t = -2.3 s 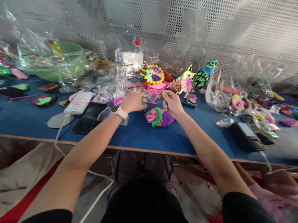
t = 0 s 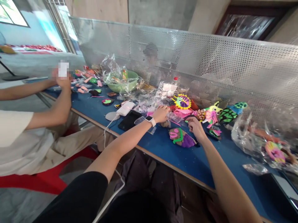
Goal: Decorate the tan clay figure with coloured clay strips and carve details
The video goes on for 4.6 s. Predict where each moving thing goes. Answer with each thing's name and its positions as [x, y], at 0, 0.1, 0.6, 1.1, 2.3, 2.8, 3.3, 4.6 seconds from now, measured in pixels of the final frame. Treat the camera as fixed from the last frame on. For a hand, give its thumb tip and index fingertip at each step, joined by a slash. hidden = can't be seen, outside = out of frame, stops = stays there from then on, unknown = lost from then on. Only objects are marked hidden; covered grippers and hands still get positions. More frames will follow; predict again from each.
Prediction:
green clay lump: [169, 117] [167, 116] [161, 114] stops
left hand: [166, 116]/[169, 112] [169, 116]/[172, 111] [183, 125]/[186, 122] [183, 124]/[183, 121] [184, 125]/[185, 123] [184, 125]/[184, 123] stops
right hand: [187, 123]/[187, 121] [188, 124]/[188, 120] [181, 124]/[184, 111] [181, 121]/[182, 115] [183, 123]/[184, 117] [182, 124]/[184, 117] [181, 125]/[182, 118] [179, 124]/[182, 118]

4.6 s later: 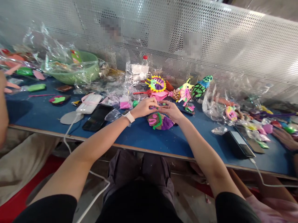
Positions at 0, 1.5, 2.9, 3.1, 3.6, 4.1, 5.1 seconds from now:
small green clay piece: [164, 104] [162, 106] hidden hidden hidden [156, 116] [156, 116]
left hand: [159, 110]/[159, 110] [158, 112]/[158, 110] [154, 105]/[156, 105] [154, 105]/[156, 105] [152, 105]/[156, 106] [155, 115]/[155, 114] [155, 117]/[153, 116]
right hand: [156, 111]/[158, 103] [153, 111]/[158, 106] [154, 116]/[153, 116] [154, 116]/[153, 118] [156, 118]/[152, 118] stops

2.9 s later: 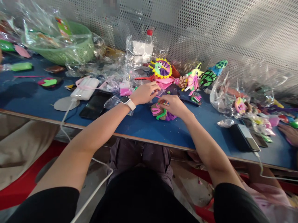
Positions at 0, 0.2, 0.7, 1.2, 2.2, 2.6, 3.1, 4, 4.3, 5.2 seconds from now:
tan clay figure with coloured strips: [163, 112] [163, 112] [163, 112] [163, 112] [163, 112] [163, 112] [163, 112] [163, 112] [163, 112] [167, 103]
small green clay piece: hidden hidden hidden [159, 105] [159, 104] [160, 104] [158, 105] hidden hidden [164, 96]
left hand: [157, 92]/[159, 93] [157, 93]/[159, 93] [156, 93]/[159, 94] [158, 103]/[158, 103] [158, 106]/[156, 105] [159, 106]/[159, 105] [157, 106]/[159, 102] [156, 101]/[156, 102] [155, 100]/[155, 102] unknown
right hand: [157, 105]/[156, 105] [157, 105]/[156, 107] [159, 107]/[155, 107] [161, 105]/[158, 106] [161, 107]/[157, 108] [162, 106]/[160, 109] [161, 105]/[159, 107] [157, 105]/[157, 106] [158, 105]/[157, 103] [164, 99]/[166, 97]

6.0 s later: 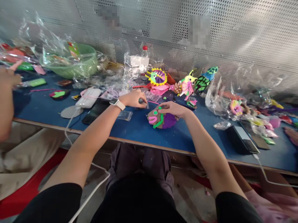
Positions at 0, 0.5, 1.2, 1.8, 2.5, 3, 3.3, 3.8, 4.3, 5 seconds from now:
small green clay piece: [156, 113] [149, 114] stops
dark clay strip: [184, 106] [184, 106] [184, 106] [184, 106] [184, 106] [184, 106] [184, 106] [184, 106] [182, 109] [180, 111]
small clear bag of dark beads: [142, 101] [144, 98] [155, 100] [157, 100] [159, 100] [158, 99] [158, 99] [145, 92] hidden hidden
left hand: [146, 106]/[146, 104] [149, 103]/[150, 99] [157, 102]/[161, 96] [159, 103]/[160, 97] [160, 104]/[160, 97] [161, 102]/[160, 93] [159, 100]/[157, 98] [140, 90]/[145, 90] [145, 100]/[145, 102] [165, 113]/[164, 112]
right hand: [156, 113]/[157, 111] [157, 103]/[158, 103] [154, 99]/[156, 101] [156, 96]/[157, 104] [157, 99]/[158, 101] [157, 97]/[158, 97] [156, 97]/[157, 97] [200, 81]/[191, 83] [176, 86]/[176, 86] [173, 110]/[176, 109]

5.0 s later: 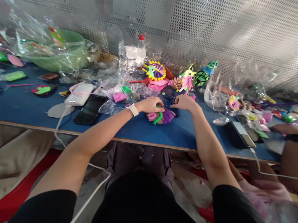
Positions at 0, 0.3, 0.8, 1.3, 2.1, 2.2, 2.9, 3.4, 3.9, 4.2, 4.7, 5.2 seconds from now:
black smartphone: [90, 110] [90, 110] [90, 110] [99, 105] [94, 105] [95, 105] [92, 110] [92, 109] stops
dark clay strip: [179, 108] [185, 110] [182, 109] hidden hidden hidden hidden hidden hidden hidden hidden hidden
left hand: [164, 110]/[163, 108] [159, 104]/[157, 106] [152, 99]/[152, 99] [107, 108]/[107, 107] [100, 108]/[93, 98] [102, 108]/[95, 98] [88, 112]/[84, 103] [88, 113]/[85, 103] [81, 111]/[81, 106] [129, 110]/[132, 103] [162, 97]/[167, 89] [165, 100]/[168, 95]
right hand: [171, 106]/[175, 105] [178, 106]/[180, 106] [177, 106]/[176, 104] [171, 101]/[172, 102] [168, 102]/[169, 103] [168, 102]/[169, 103] [166, 103]/[166, 104] [168, 96]/[167, 98] [169, 93]/[165, 85] [163, 93]/[158, 91] [159, 92]/[159, 98] [163, 96]/[162, 98]

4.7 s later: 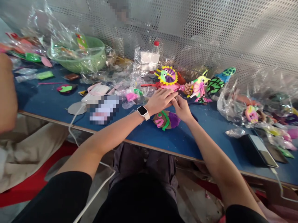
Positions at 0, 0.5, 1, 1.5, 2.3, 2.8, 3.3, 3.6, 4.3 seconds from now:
left hand: [173, 102]/[178, 94] [176, 106]/[179, 101] [177, 107]/[180, 99] [176, 105]/[178, 100] [177, 111]/[181, 102] [176, 110]/[179, 104] [176, 108]/[177, 103] [176, 107]/[179, 102] [178, 111]/[179, 104]
right hand: [171, 97]/[170, 103] [175, 102]/[173, 103] [179, 101]/[173, 107] [177, 103]/[173, 103] [176, 106]/[177, 110] [176, 106]/[173, 108] [176, 105]/[171, 107] [175, 104]/[170, 106] [177, 106]/[174, 109]

